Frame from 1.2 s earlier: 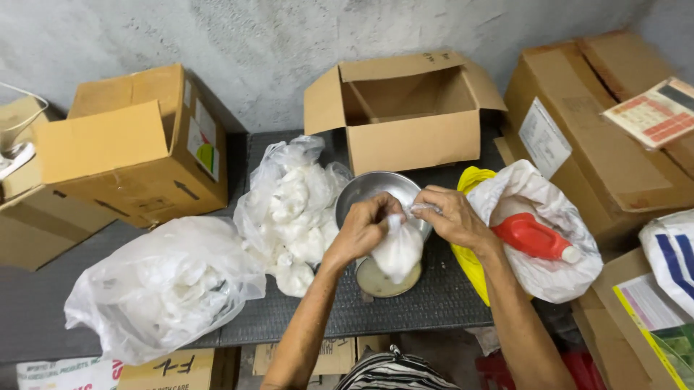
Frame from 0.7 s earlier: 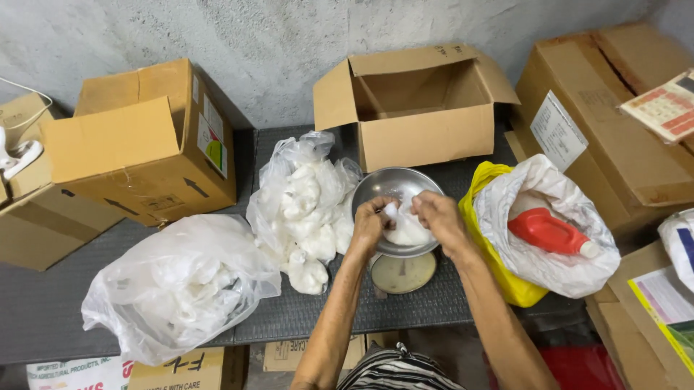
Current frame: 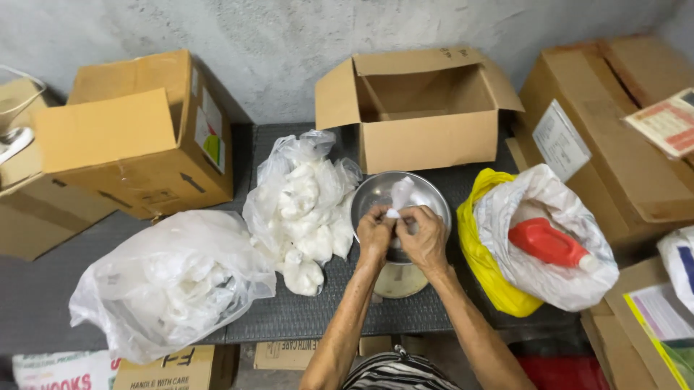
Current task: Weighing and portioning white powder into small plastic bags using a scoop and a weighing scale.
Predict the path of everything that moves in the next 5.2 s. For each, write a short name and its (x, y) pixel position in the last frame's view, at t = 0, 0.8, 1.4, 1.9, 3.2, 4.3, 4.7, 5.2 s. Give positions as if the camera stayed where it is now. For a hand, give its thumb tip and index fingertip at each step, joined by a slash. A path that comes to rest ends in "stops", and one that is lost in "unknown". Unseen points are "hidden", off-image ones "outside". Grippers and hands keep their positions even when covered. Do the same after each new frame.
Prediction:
small plastic bag of white powder: (399, 222) (396, 228) (396, 224) (403, 227) (332, 289) (305, 279) stops
large translucent bag of empty plastic bags: (171, 282) (171, 282) (171, 282) (171, 282) (171, 282) (171, 282) (212, 317) (257, 322)
left hand: (392, 215)/(393, 209) (396, 216)/(398, 215) (393, 217)/(396, 215) (408, 229)/(404, 216) (312, 276)/(308, 260) (270, 299)/(225, 281) (307, 301)/(304, 288) (273, 300)/(263, 283)
right hand: (399, 222)/(401, 214) (403, 211)/(407, 204) (402, 216)/(404, 210) (406, 216)/(408, 212) (326, 274)/(328, 268) (325, 303)/(321, 286) (303, 292)/(305, 271) (334, 254)/(330, 248)

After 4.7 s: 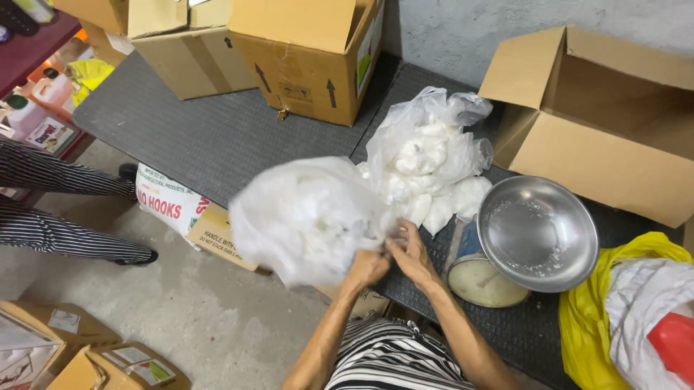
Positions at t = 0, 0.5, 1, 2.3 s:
large translucent bag of empty plastic bags: (309, 220) (338, 244) (339, 252) (295, 187)
left hand: (389, 250)/(390, 237) (353, 231)/(351, 211) (382, 209)/(383, 203) (371, 187)/(363, 178)
right hand: (390, 241)/(398, 223) (433, 222)/(431, 214) (431, 241)/(438, 226) (450, 258)/(444, 249)

